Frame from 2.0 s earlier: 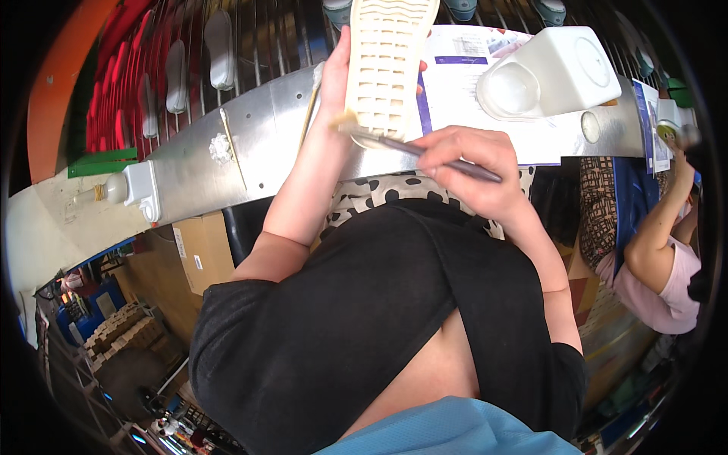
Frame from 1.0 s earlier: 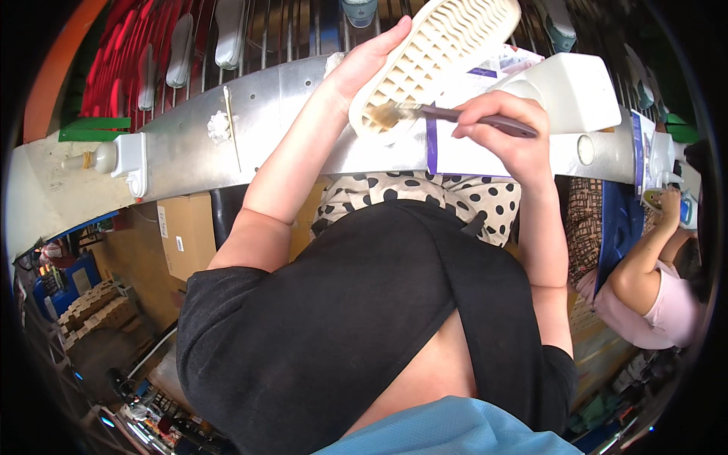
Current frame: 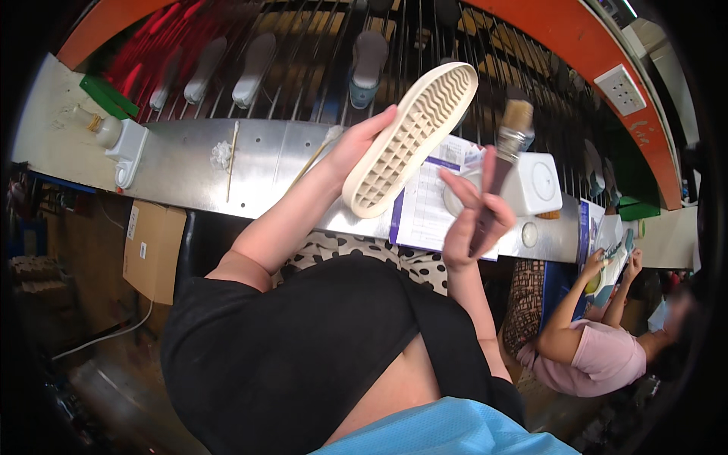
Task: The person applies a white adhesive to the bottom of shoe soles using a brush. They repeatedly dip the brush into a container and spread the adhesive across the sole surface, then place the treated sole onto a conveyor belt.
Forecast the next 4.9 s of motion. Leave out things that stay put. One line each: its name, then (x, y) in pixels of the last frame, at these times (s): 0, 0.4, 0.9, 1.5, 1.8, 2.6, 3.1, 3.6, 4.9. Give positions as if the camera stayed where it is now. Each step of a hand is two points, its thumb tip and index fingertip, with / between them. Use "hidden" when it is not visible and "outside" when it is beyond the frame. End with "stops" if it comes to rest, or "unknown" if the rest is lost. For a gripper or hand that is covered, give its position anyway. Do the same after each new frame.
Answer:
brush with dark handle: (499, 173) (561, 210) (556, 169) (550, 174) (550, 176) (548, 177) (547, 180) (550, 180) (546, 174)
cream shoe sole: (412, 136) (374, 106) (265, 9) outside outside hidden hidden hidden hidden
left hand: (386, 107)/(423, 118) (348, 94)/(405, 83) (185, 1)/outside unknown
right hand: (467, 206)/(486, 191) (543, 222)/(556, 208) (554, 181)/(556, 168) (545, 184)/(548, 173) (545, 184)/(548, 173) (542, 189)/(546, 176) (540, 189)/(545, 176) (542, 189)/(548, 176) (537, 182)/(541, 171)

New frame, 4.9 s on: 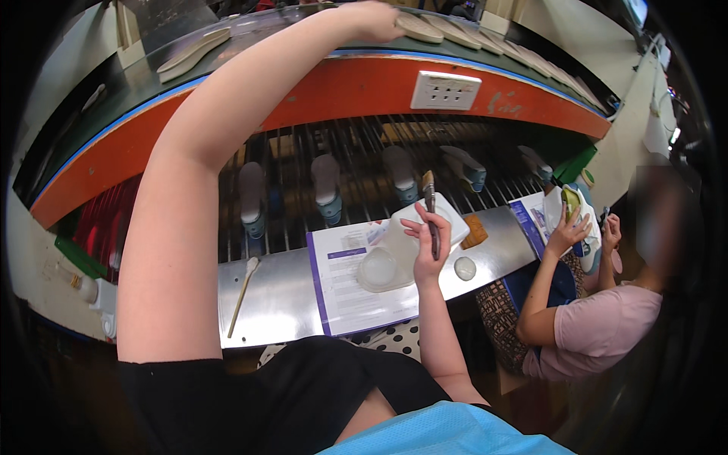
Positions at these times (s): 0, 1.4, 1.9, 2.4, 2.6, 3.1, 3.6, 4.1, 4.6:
brush with dark handle: (431, 214) (354, 278) (326, 278) (354, 261) (350, 254) (330, 295) (348, 267) (336, 290) (376, 265)
cream shoe sole: hidden (338, 248) (325, 256) (310, 249) (322, 254) (311, 252) (321, 250) (322, 256) (314, 250)
left hand: (402, 38)/(396, 26) (311, 231)/(353, 235) (302, 242)/(341, 242) (281, 232)/(319, 227) (292, 240)/(333, 235) (280, 235)/(316, 225) (289, 234)/(324, 223) (292, 233)/(329, 226) (287, 232)/(321, 222)
right hand: (425, 226)/(426, 214) (339, 308)/(341, 276) (333, 291)/(322, 270) (370, 282)/(364, 263) (356, 269)/(357, 255) (337, 309)/(332, 301) (355, 280)/(359, 269) (341, 304)/(345, 299) (420, 262)/(388, 267)

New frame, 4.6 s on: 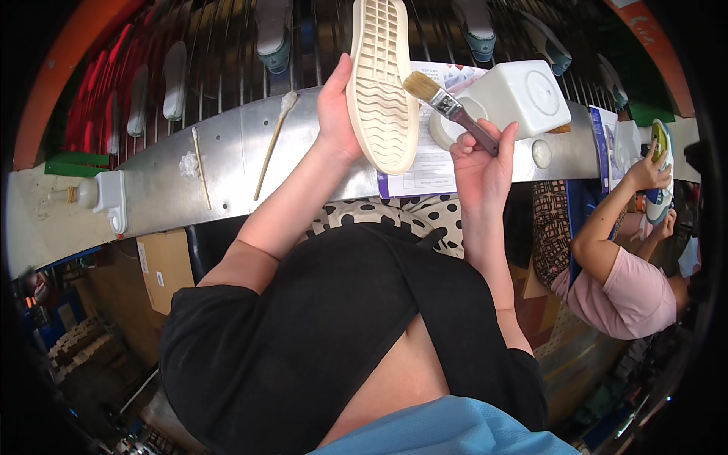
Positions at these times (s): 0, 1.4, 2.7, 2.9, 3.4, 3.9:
brush with dark handle: (461, 116) (507, 128) (521, 155) (505, 153) (523, 162) (508, 146)
cream shoe sole: (381, 82) (378, 119) (395, 130) (411, 129) (408, 128) (413, 134)
left hand: (343, 55)/(390, 49) (354, 98)/(393, 100) (374, 105)/(411, 108) (390, 104)/(426, 110) (388, 102)/(425, 106) (394, 105)/(429, 112)
right hand: (515, 129)/(478, 123) (512, 143)/(509, 131) (526, 165)/(527, 155) (508, 157)/(506, 151) (525, 181)/(529, 169) (526, 171)/(521, 160)

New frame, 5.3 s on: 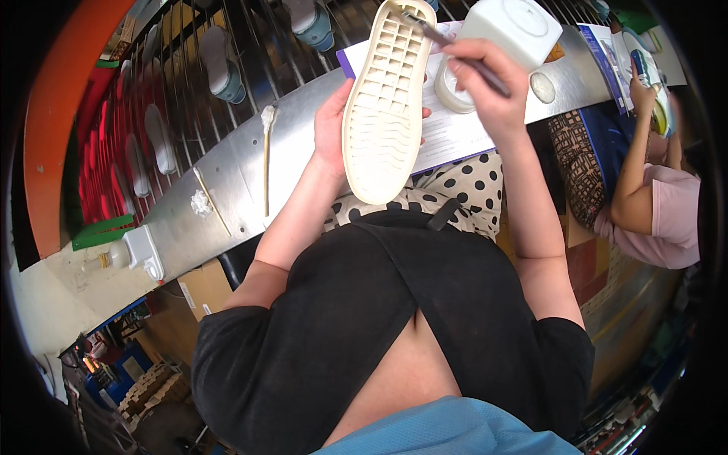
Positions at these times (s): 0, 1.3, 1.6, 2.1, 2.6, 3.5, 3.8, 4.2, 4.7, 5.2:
brush with dark handle: (452, 48) (377, 125) (453, 80) (500, 94) (504, 100) (466, 56) (459, 53) (392, 144) (449, 33) (429, 47)
cream shoe sole: (386, 102) (346, 92) (339, 95) (298, 91) (377, 104) (395, 109) (388, 107) (362, 86) (377, 103) (376, 99)
left hand: (347, 76)/(402, 68) (300, 63)/(364, 48) (296, 67)/(348, 50) (279, 107)/(321, 56) (347, 82)/(389, 82) (354, 96)/(401, 96) (350, 95)/(397, 96) (319, 72)/(369, 66) (336, 86)/(388, 87) (337, 83)/(389, 81)
right hand: (452, 75)/(444, 63) (395, 127)/(387, 116) (470, 94)/(468, 79) (501, 103)/(495, 94) (527, 116)/(520, 111) (464, 65)/(469, 58) (458, 63)/(463, 60) (403, 158)/(402, 150) (458, 47)/(449, 39) (438, 65)/(428, 57)

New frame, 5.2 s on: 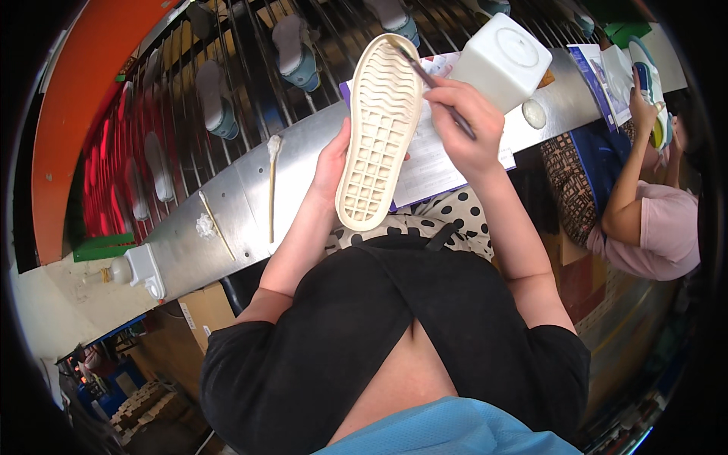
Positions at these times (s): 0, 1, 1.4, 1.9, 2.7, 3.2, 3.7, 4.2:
brush with dark handle: (432, 85) (378, 196) (375, 186) (510, 89) (507, 106) (526, 119) (493, 122) (498, 124)
cream shoe sole: (379, 131) (337, 120) (365, 111) (237, 110) hidden hidden hidden hidden
cream shoe sole: hidden hidden hidden hidden hidden hidden (366, 104) (371, 141)
left hand: (344, 117)/(393, 115) (295, 91)/(344, 78) (316, 88)/(359, 86) (178, 157)/(196, 101) unknown
right hand: (440, 103)/(432, 96) (406, 202)/(396, 204) (409, 191)/(393, 199) (549, 111)/(545, 98) (536, 127)/(534, 115) (552, 134)/(546, 126) (497, 126)/(497, 122) (503, 136)/(503, 128)

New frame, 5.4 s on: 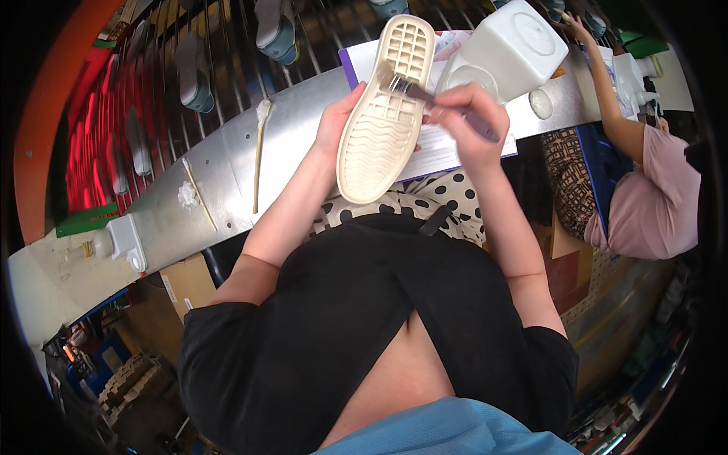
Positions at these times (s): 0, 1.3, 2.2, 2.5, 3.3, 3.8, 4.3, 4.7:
brush with dark handle: (432, 100) (375, 150) (492, 107) (506, 109) (431, 124) (475, 75) (400, 141) (435, 69)
cream shoe sole: (386, 110) (356, 86) (306, 83) (337, 74) (392, 108) (393, 111) (373, 90) (374, 102)
left hand: (361, 82)/(404, 83) (323, 51)/(382, 39) (304, 107)/(317, 61) (298, 76)/(342, 60) (351, 81)/(399, 87) (350, 93)/(404, 96) (328, 66)/(383, 66) (330, 76)/(386, 81)
right hand: (438, 111)/(438, 107) (393, 174)/(378, 169) (496, 113)/(493, 107) (506, 121)/(505, 113) (440, 137)/(443, 127) (475, 79)/(481, 77) (405, 153)/(409, 148) (448, 90)/(440, 82)

